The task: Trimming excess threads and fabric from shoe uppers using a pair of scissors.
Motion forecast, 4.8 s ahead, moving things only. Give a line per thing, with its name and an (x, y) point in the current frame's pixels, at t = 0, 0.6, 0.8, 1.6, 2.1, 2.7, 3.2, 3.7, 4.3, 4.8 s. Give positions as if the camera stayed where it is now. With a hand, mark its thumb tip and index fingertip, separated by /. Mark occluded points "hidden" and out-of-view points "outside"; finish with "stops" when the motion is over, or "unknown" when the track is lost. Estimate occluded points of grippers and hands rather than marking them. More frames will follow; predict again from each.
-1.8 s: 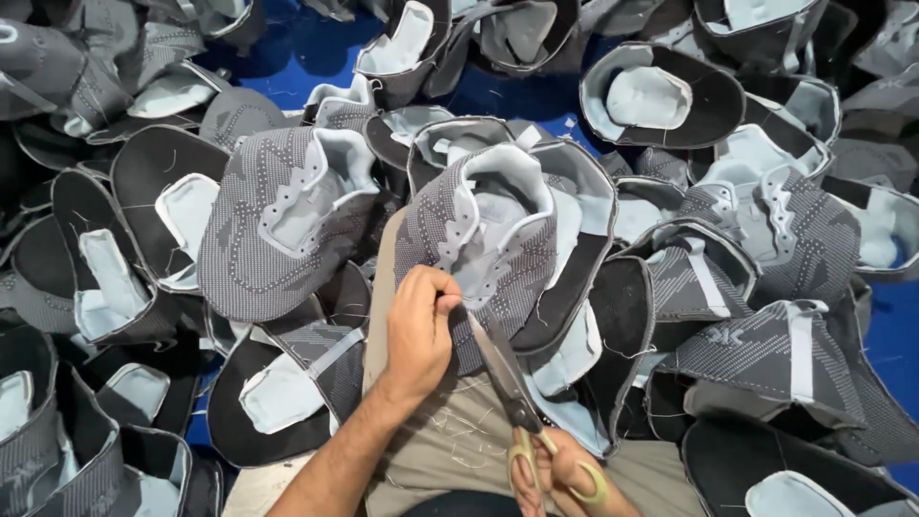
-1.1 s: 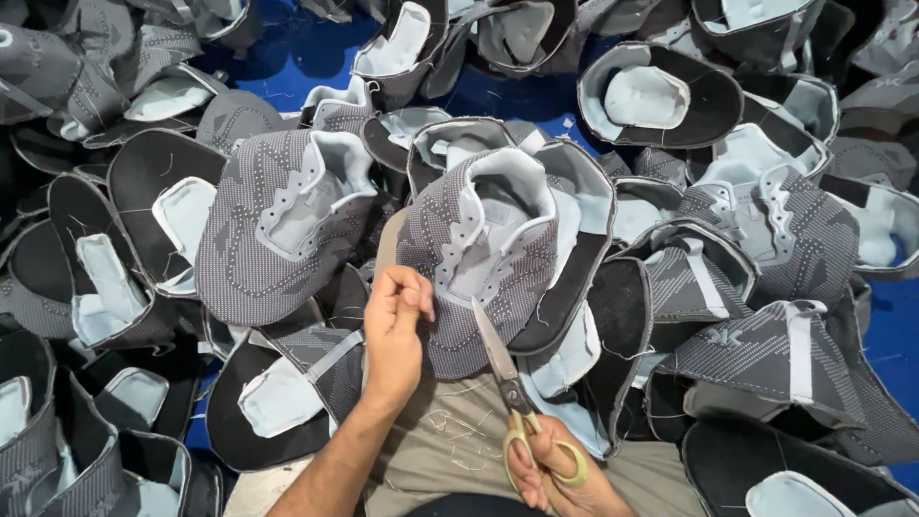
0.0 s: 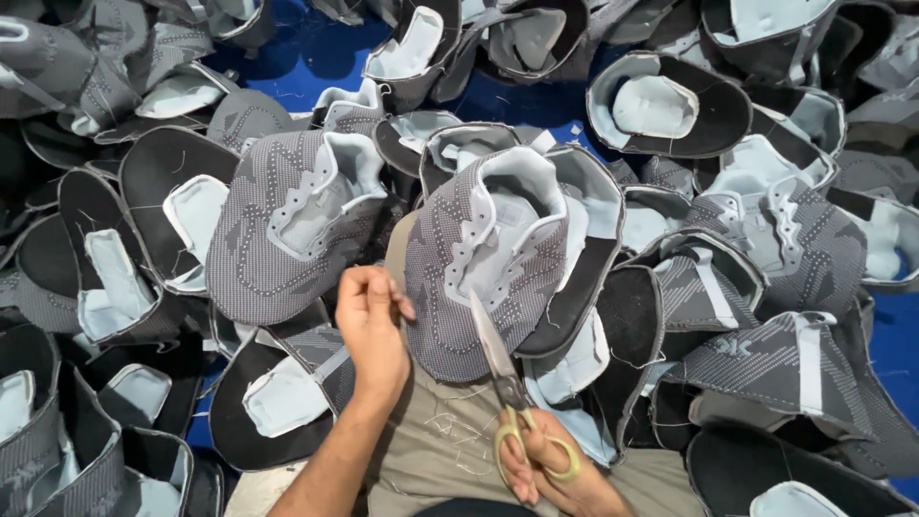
yellow-handled scissors: (508, 389) (544, 388) (554, 409) (520, 404) (512, 391) (507, 384) (539, 383) (530, 334) (518, 368) (511, 385)
grey knit shoe upper: (485, 263) (434, 233) (472, 260) (492, 265) (492, 263) (480, 260) (483, 261) (485, 260) (491, 257) (500, 261)
left hand: (381, 277)/(389, 286) (377, 322)/(364, 298) (464, 359)/(476, 333) (460, 294)/(462, 288) (438, 271)/(436, 275) (485, 280)/(472, 227) (506, 245)/(496, 242) (493, 248)/(492, 246) (494, 246)/(489, 244) (414, 231)/(402, 200)
right hand: (538, 430)/(519, 452) (520, 437)/(524, 434) (536, 469)/(532, 461) (567, 434)/(531, 469) (564, 422)/(520, 453) (530, 417)/(512, 447) (559, 418)/(538, 451) (543, 361)/(529, 393) (556, 400)/(510, 429) (527, 424)/(516, 455)

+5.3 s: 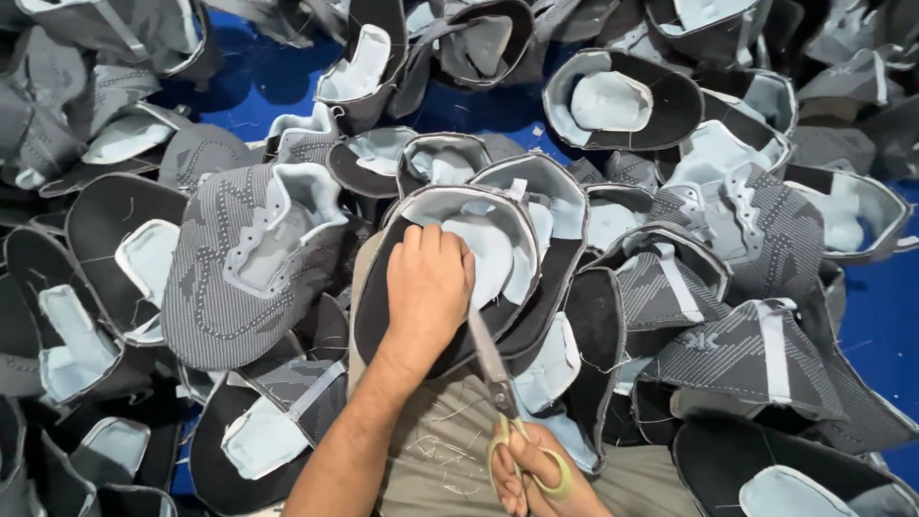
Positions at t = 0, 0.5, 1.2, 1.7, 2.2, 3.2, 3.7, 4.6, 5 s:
yellow-handled scissors: (501, 396) (498, 354) (494, 353) (494, 350) (503, 360) (511, 389) (489, 424) (484, 412) (481, 414)
grey knit shoe upper: (448, 277) (442, 279) (442, 278) (441, 278) (441, 284) (447, 232) (431, 230) (436, 227) (438, 227)
left hand: (470, 262)/(455, 258) (467, 261)/(451, 254) (464, 260)/(448, 255) (454, 260)/(442, 256) (411, 249)/(393, 228) (397, 303)/(410, 303) (415, 319)/(408, 313) (410, 315)/(407, 308) (414, 309)/(404, 303)
right hand: (513, 431)/(511, 462) (517, 379)/(502, 419) (506, 381)/(492, 413) (519, 377)/(501, 412) (527, 390)/(508, 420) (506, 427)/(510, 452) (536, 461)/(500, 486) (516, 441)/(499, 469) (515, 446)/(493, 473)

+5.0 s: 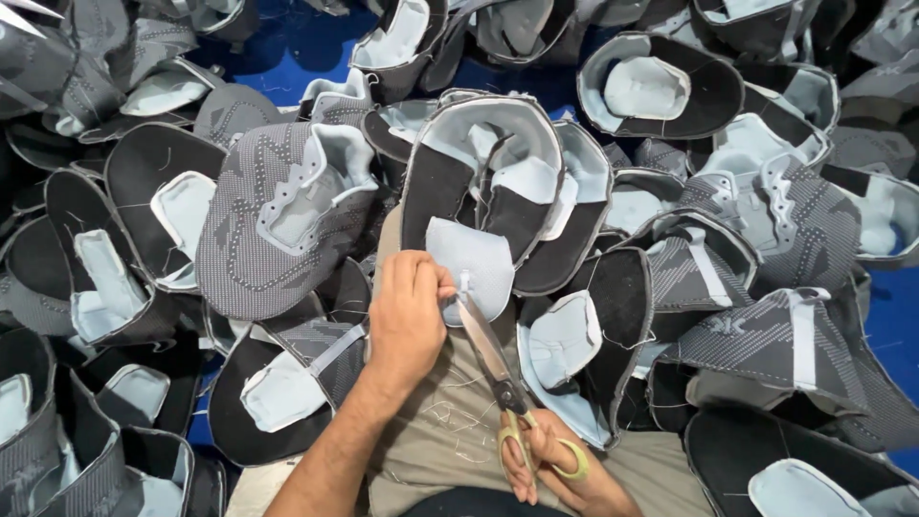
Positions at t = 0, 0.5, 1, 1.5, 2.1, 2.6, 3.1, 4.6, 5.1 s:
yellow-handled scissors: (507, 393) (502, 387) (512, 376) (534, 379) (521, 365) (523, 364) (548, 368) (539, 374) (530, 377)
grey knit shoe upper: (480, 201) (481, 196) (481, 198) (485, 203) (483, 207) (484, 210) (480, 213) (468, 253) (387, 229)
left hand: (447, 284)/(438, 276) (471, 284)/(461, 252) (460, 268)/(452, 269) (472, 278)/(453, 250) (461, 282)/(458, 267) (463, 282)/(459, 269) (460, 291)/(435, 258) (419, 273)/(378, 227) (386, 303)/(369, 238)
right hand: (541, 427)/(514, 452) (527, 428)/(518, 455) (562, 406)/(521, 435) (526, 412)/(511, 417) (500, 404)/(507, 404) (512, 407)/(516, 422) (537, 404)/(531, 426) (520, 414)/(518, 423) (510, 405)/(511, 408)

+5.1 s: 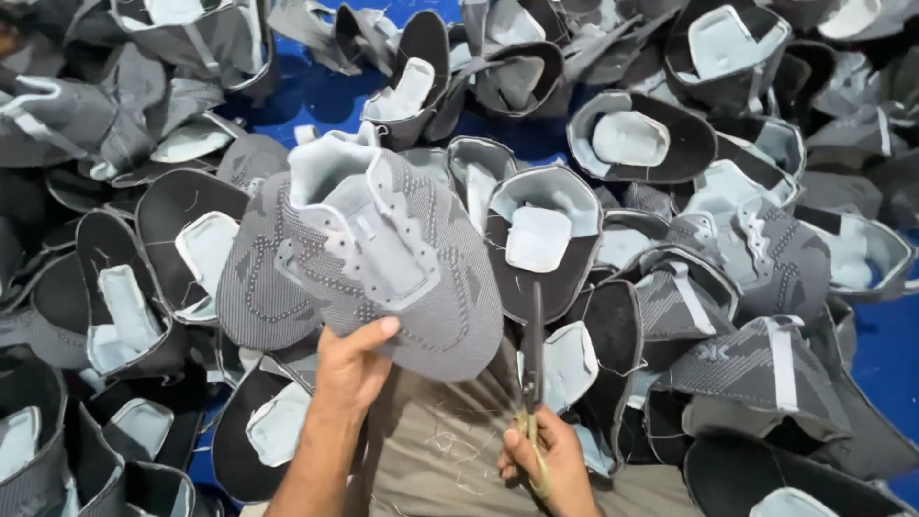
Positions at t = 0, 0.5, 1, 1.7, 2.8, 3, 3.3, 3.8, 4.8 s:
yellow-handled scissors: (528, 402) (512, 374) (521, 383) (505, 379) (562, 383) (558, 385) (550, 393) (464, 417) (479, 391)
grey knit shoe upper: (395, 258) (410, 291) (420, 299) (403, 293) hidden hidden hidden hidden hidden
grey knit shoe upper: (541, 244) (541, 244) (541, 244) (541, 244) (560, 205) (457, 160) (400, 229) (383, 213) (491, 197)
grey knit shoe upper: (481, 172) (481, 172) (481, 172) (481, 172) (481, 172) (545, 220) (513, 238) (489, 239) (547, 259)
left hand: (393, 326)/(378, 267) (394, 358)/(400, 289) (401, 362)/(407, 293) (387, 380)/(375, 307) (523, 239)/(521, 214) (392, 265)/(369, 225) (406, 276)/(378, 236) (389, 292)/(363, 280) (451, 323)/(451, 295)
right hand: (509, 429)/(510, 433) (490, 410)/(515, 390) (500, 414)/(512, 395) (493, 403)/(517, 407) (530, 405)/(527, 408) (527, 408)/(526, 412) (520, 425)/(523, 426) (459, 473)/(479, 459) (466, 450)/(454, 417)

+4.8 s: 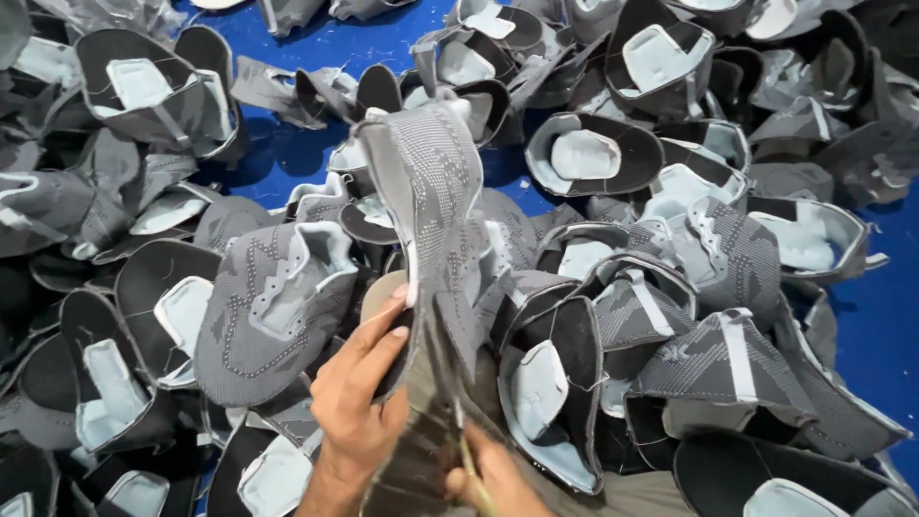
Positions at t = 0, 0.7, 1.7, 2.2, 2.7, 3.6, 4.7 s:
yellow-handled scissors: (458, 414) (465, 385) (520, 410) (496, 424) (476, 415) (453, 395) (467, 416)
grey knit shoe upper: (424, 230) (384, 256) (425, 306) (425, 295) (428, 294) (432, 295) (426, 328)
grey knit shoe upper: (481, 280) (514, 180) stops
left hand: (406, 352)/(395, 326) (388, 350)/(359, 338) (410, 403)/(413, 367) (437, 345)/(423, 310) (410, 308)/(404, 311) (388, 306)/(388, 316) (431, 321)/(424, 286)
right hand: (449, 473)/(438, 443) (439, 426)/(460, 428) (502, 454)/(500, 466) (534, 454)/(500, 485) (521, 427)/(492, 475) (487, 415)/(470, 453) (475, 448)/(484, 482)

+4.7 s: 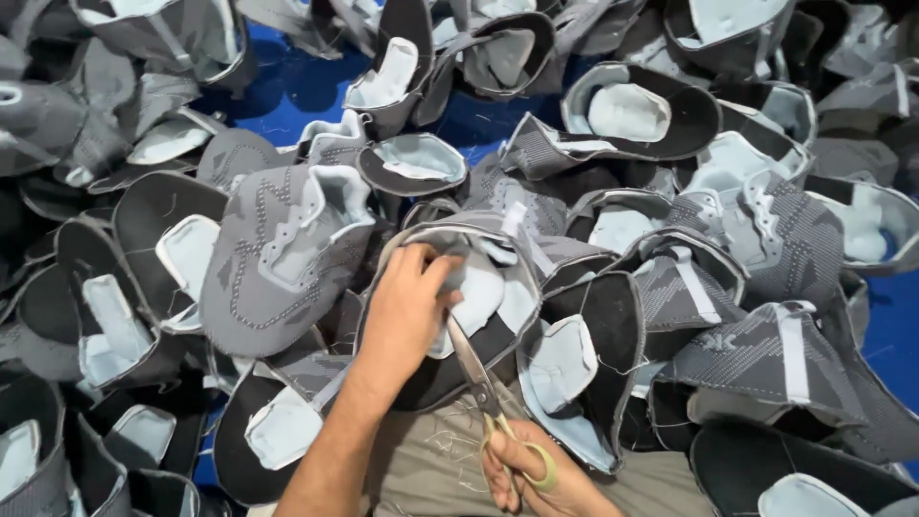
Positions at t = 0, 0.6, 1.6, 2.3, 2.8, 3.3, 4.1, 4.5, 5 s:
yellow-handled scissors: (487, 399) (508, 382) (521, 389) (524, 388) (521, 387) (525, 393) (518, 389) (510, 385) (552, 409)
grey knit shoe upper: (452, 309) (462, 306) (461, 306) (466, 308) (469, 302) (467, 303) (480, 304) (471, 299) (453, 240)
left hand: (457, 300)/(453, 262) (464, 285)/(458, 283) (464, 298)/(467, 287) (485, 293)/(474, 285) (476, 290)/(464, 288) (470, 294)/(460, 290) (463, 301)/(458, 268) (312, 259)/(326, 269) (436, 281)/(449, 263)
right hand: (494, 435)/(499, 467) (552, 415)/(510, 448) (562, 419)/(525, 454) (547, 414)/(529, 450) (563, 423)/(527, 454) (572, 421)/(528, 447) (538, 418)/(519, 446) (523, 414)/(516, 449) (544, 461)/(535, 461)

